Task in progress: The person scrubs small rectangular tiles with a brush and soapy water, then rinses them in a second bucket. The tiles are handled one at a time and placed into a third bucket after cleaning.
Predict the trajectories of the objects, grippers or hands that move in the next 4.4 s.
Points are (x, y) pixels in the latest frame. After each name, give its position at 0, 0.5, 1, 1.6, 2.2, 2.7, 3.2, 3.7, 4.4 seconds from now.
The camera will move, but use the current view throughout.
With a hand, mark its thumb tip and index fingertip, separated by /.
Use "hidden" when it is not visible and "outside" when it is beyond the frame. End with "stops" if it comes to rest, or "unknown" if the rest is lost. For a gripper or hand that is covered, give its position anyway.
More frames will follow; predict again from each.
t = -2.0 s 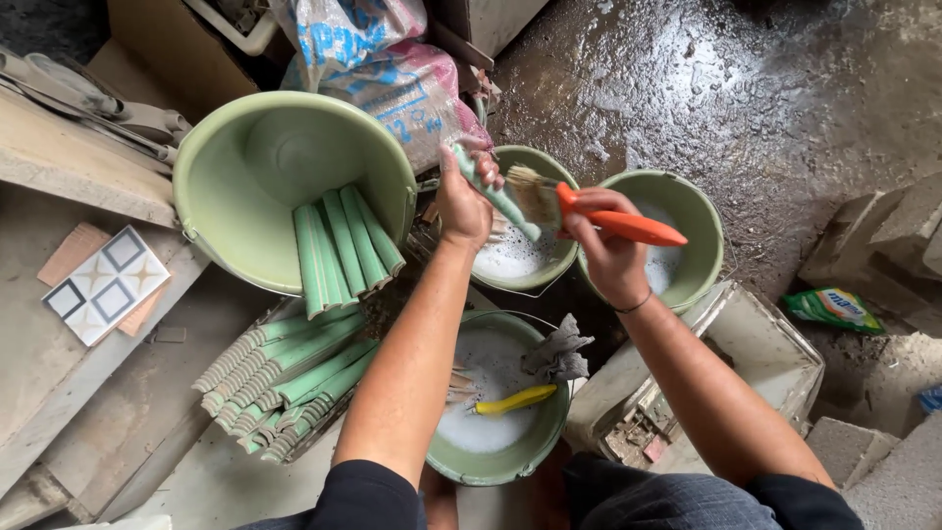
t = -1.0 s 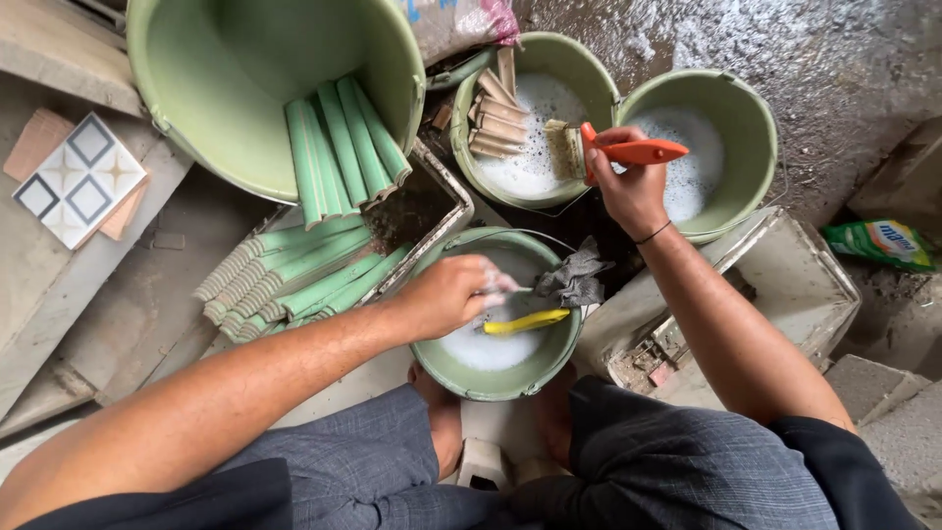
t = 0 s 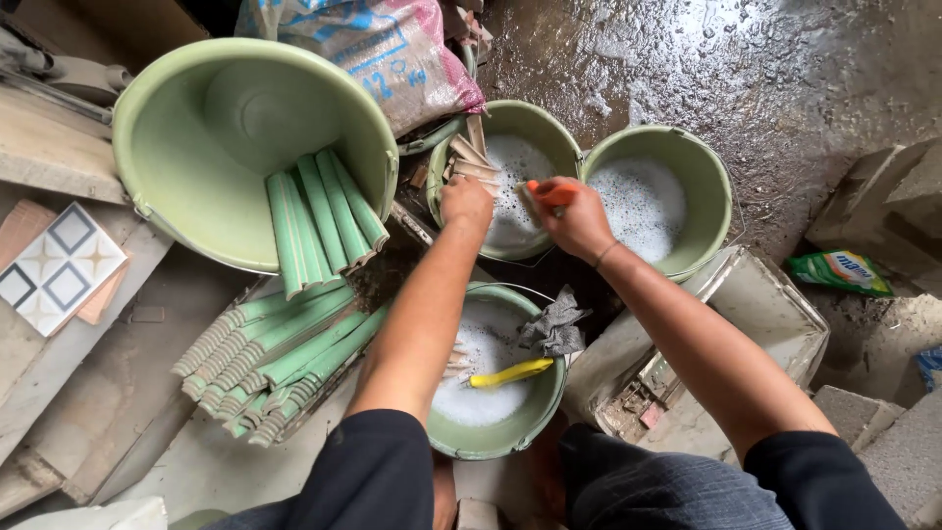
orange-handled paintbrush: (548, 197) (520, 178) (545, 195) (527, 197) (553, 169) (535, 185) (533, 216) (538, 200) (538, 214)
narrow green trim tile with tan back: (477, 181) (475, 177) (482, 160) (481, 197) (498, 187) (495, 185) (494, 163) (488, 163) (478, 153)
left hand: (478, 199)/(473, 202) (468, 199)/(464, 198) (486, 164)/(483, 152) (484, 151)/(485, 153) (497, 179)/(496, 148) (491, 174)/(488, 145) (489, 174)/(484, 135) (477, 153)/(459, 123) (462, 141)/(442, 110)
right hand: (533, 203)/(535, 192) (515, 189)/(515, 185) (539, 197)/(542, 187) (517, 200)/(516, 202) (540, 179)/(545, 178) (527, 195)/(529, 196) (530, 214)/(531, 214) (535, 205)/(533, 203) (535, 216)/(535, 215)

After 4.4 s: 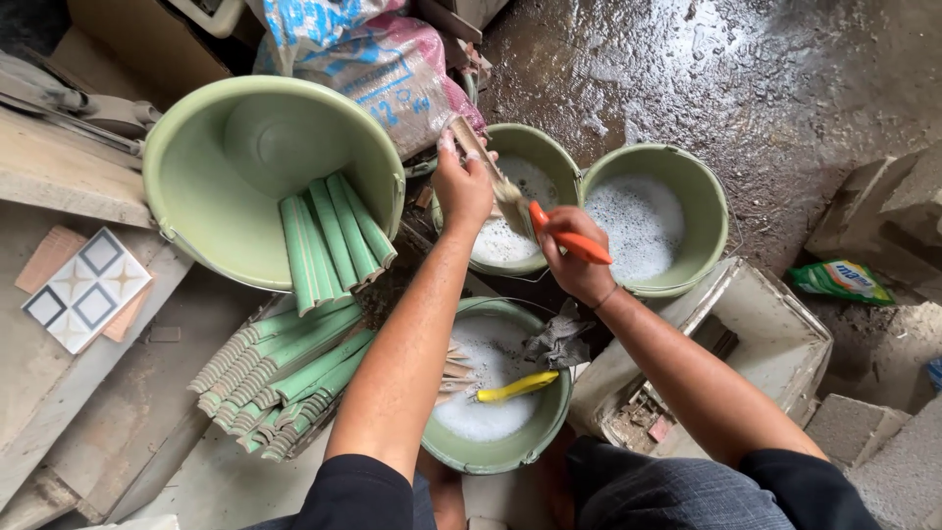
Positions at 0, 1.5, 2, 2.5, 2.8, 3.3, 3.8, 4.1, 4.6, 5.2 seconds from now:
orange-handled paintbrush: (548, 227) (556, 228) (551, 228) (553, 225) (541, 233) (543, 236) (542, 233) (553, 174) (550, 226) (547, 222)
narrow green trim tile with tan back: (487, 171) (477, 160) (477, 158) (482, 166) (479, 162) (480, 164) (476, 161) (513, 190) (483, 161) (484, 165)
left hand: (471, 160)/(452, 131) (464, 155)/(446, 133) (462, 155)/(447, 131) (463, 158)/(445, 131) (461, 155)/(441, 130) (462, 155)/(441, 129) (459, 152)/(442, 127) (498, 163)/(489, 124) (462, 149)/(448, 117) (460, 151)/(449, 119)
right hand: (544, 229)/(545, 228) (552, 231)/(553, 227) (546, 233)/(546, 230) (547, 234)/(548, 231) (538, 239)/(540, 237) (540, 240)/(542, 238) (537, 237)/(539, 233) (543, 179)/(545, 178) (545, 229)/(546, 229) (540, 225)/(543, 225)

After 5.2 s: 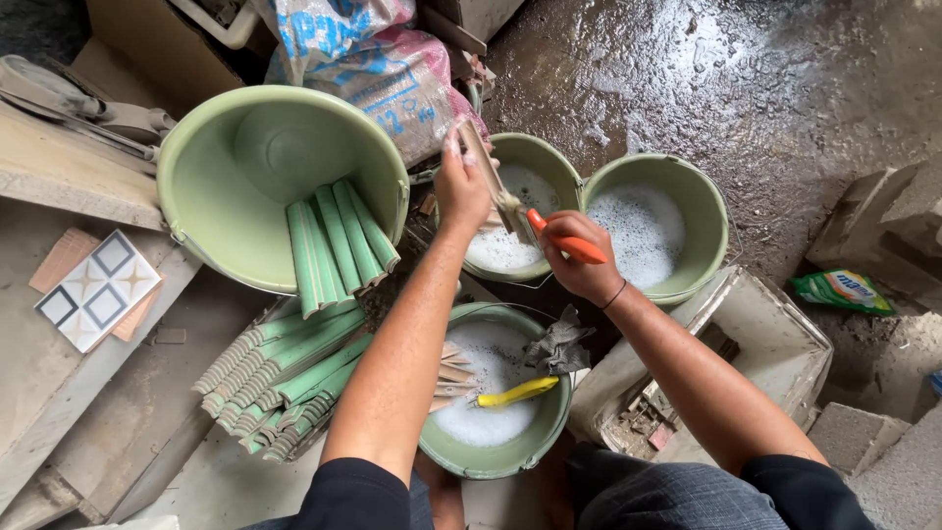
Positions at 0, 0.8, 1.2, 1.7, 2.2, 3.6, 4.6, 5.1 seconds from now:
orange-handled paintbrush: (548, 231) (552, 220) (544, 246) (541, 222) (600, 188) (611, 174) (592, 187) (594, 182)
narrow green trim tile with tan back: (487, 175) (486, 180) (477, 173) (505, 198) (494, 173) (515, 196) (505, 178) (506, 182)
left hand: (463, 161)/(454, 130) (458, 163)/(446, 132) (454, 163)/(445, 131) (479, 175)/(475, 130) (480, 165)/(496, 135) (527, 189)/(550, 199) (519, 179)/(525, 180) (522, 178)/(529, 178)
right hand: (540, 234)/(543, 234) (544, 227)/(546, 228) (541, 249)/(543, 249) (542, 228)/(539, 234) (592, 197)/(592, 197) (596, 176)/(597, 172) (585, 196)/(587, 192) (585, 194)/(586, 193)

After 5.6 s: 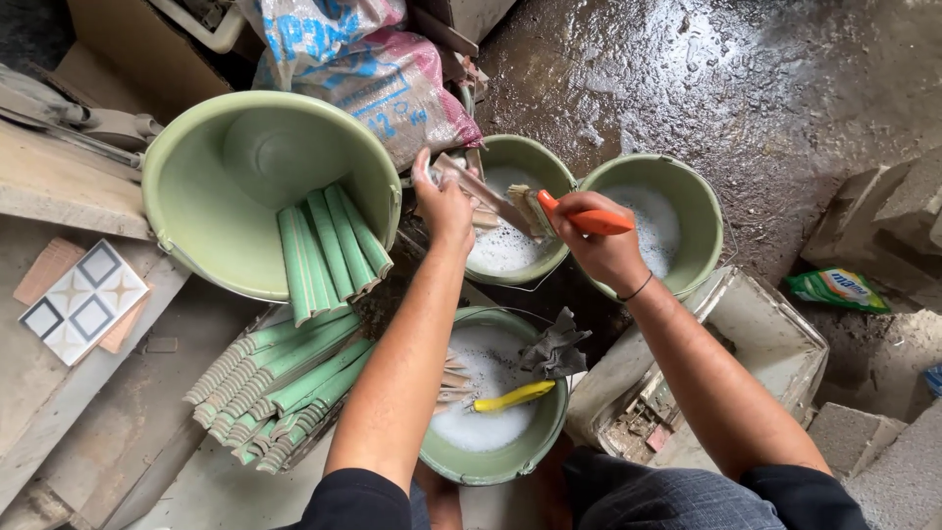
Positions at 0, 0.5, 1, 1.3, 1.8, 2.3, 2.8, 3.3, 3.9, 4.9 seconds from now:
orange-handled paintbrush: (565, 213) (593, 202) (552, 206) (568, 194) (564, 198) (568, 195) (582, 209) (563, 219) (539, 215) (528, 210)
narrow green trim tile with tan back: (486, 194) (484, 190) (514, 202) (505, 193) (483, 189) (486, 185) (499, 322) (458, 380) (451, 376) (451, 376)
left hand: (445, 177)/(420, 156) (437, 192)/(418, 180) (501, 208)/(516, 176) (490, 207)/(504, 190) (476, 192)/(486, 186) (481, 185)/(488, 175) (490, 322)/(508, 312) (428, 382)/(438, 392) (488, 255)/(485, 264) (456, 212)/(459, 223)
right hand: (559, 219)/(556, 214) (584, 204)/(578, 185) (542, 207)/(540, 198) (559, 198)/(556, 189) (555, 204)/(560, 202) (556, 205)/(560, 204) (576, 203)/(575, 199) (556, 215)/(552, 208) (530, 219)/(532, 211) (517, 213)/(519, 204)

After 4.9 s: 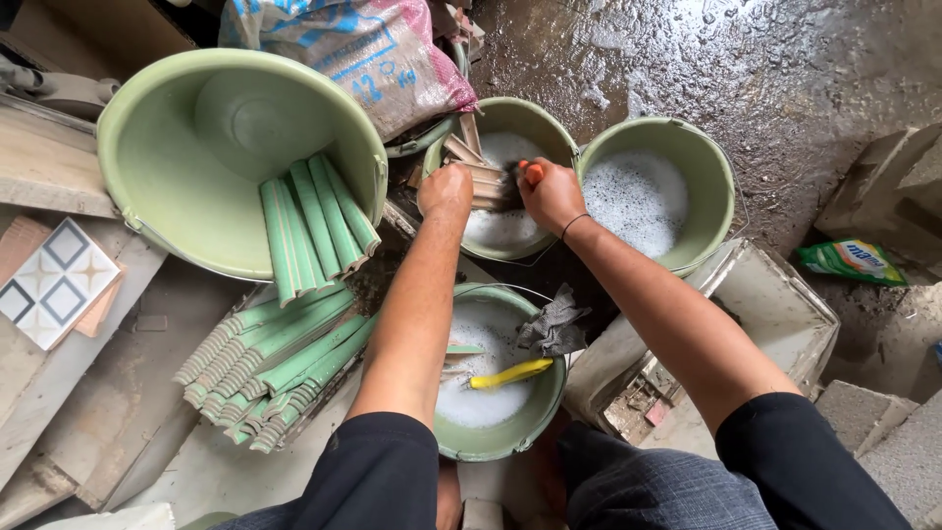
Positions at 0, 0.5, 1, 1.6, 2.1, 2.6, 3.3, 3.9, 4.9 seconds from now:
orange-handled paintbrush: (530, 175) (525, 182) (538, 186) (528, 187) (531, 208) (541, 203) (550, 179) (545, 169) (543, 156)
narrow green trim tile with tan back: (483, 175) (482, 176) (477, 158) (484, 165) (475, 144) (471, 134) (508, 187) (492, 176) (490, 161)
left hand: (453, 179)/(457, 190) (453, 183)/(455, 192) (462, 142)/(469, 134) (465, 117)/(471, 120) (460, 93)/(468, 97) (432, 78)/(432, 65) (493, 135)/(505, 123) (494, 179)/(487, 126) (486, 170)/(484, 129)
right hand: (518, 179)/(521, 169) (518, 194)/(519, 185) (530, 195)/(530, 183) (525, 196)/(523, 191) (529, 209)/(529, 207) (535, 209)/(536, 209) (539, 183)/(542, 179) (537, 180)/(537, 178) (529, 167)/(532, 162)

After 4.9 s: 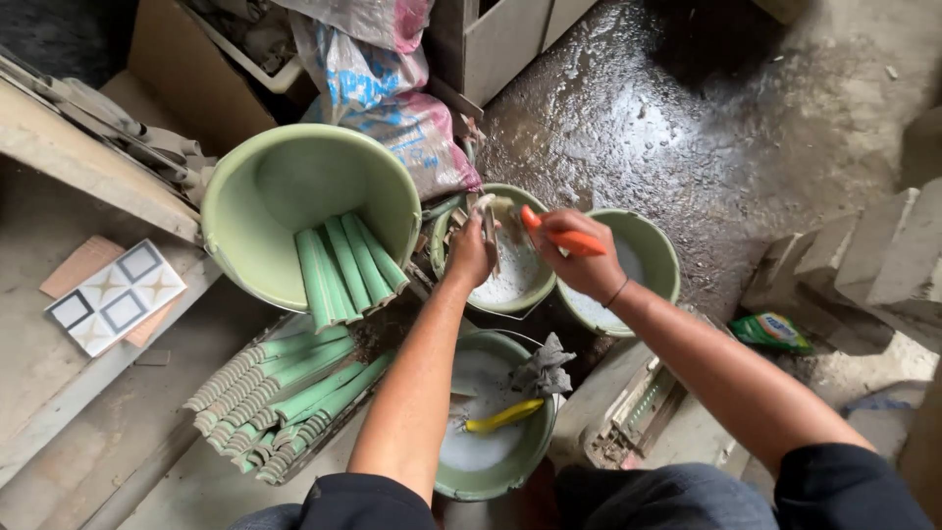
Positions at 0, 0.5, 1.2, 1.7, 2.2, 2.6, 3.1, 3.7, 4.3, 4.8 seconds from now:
orange-handled paintbrush: (545, 227) (521, 229) (550, 210) (546, 191) (548, 194) (544, 184) (524, 219) (522, 213) (546, 244) (562, 230)
narrow green trim tile with tan back: (490, 236) (482, 223) (488, 221) (493, 229) (486, 228) (490, 231) (497, 232) (504, 227) (468, 204) (496, 193)
left hand: (488, 242)/(486, 211) (484, 237)/(488, 212) (484, 238)/(492, 219) (489, 243)/(505, 218) (489, 243)/(498, 232) (497, 225)/(484, 199) (486, 221)/(470, 191) (491, 216)/(472, 175) (464, 206)/(437, 170) (474, 195)/(437, 164)
right hand: (533, 235)/(537, 230) (516, 239)/(515, 234) (546, 222)/(535, 212) (535, 212)/(535, 199) (543, 209)/(542, 198) (531, 199)/(535, 191) (518, 228)/(524, 228) (514, 222)/(516, 220) (541, 249)/(543, 246) (548, 216)/(555, 205)

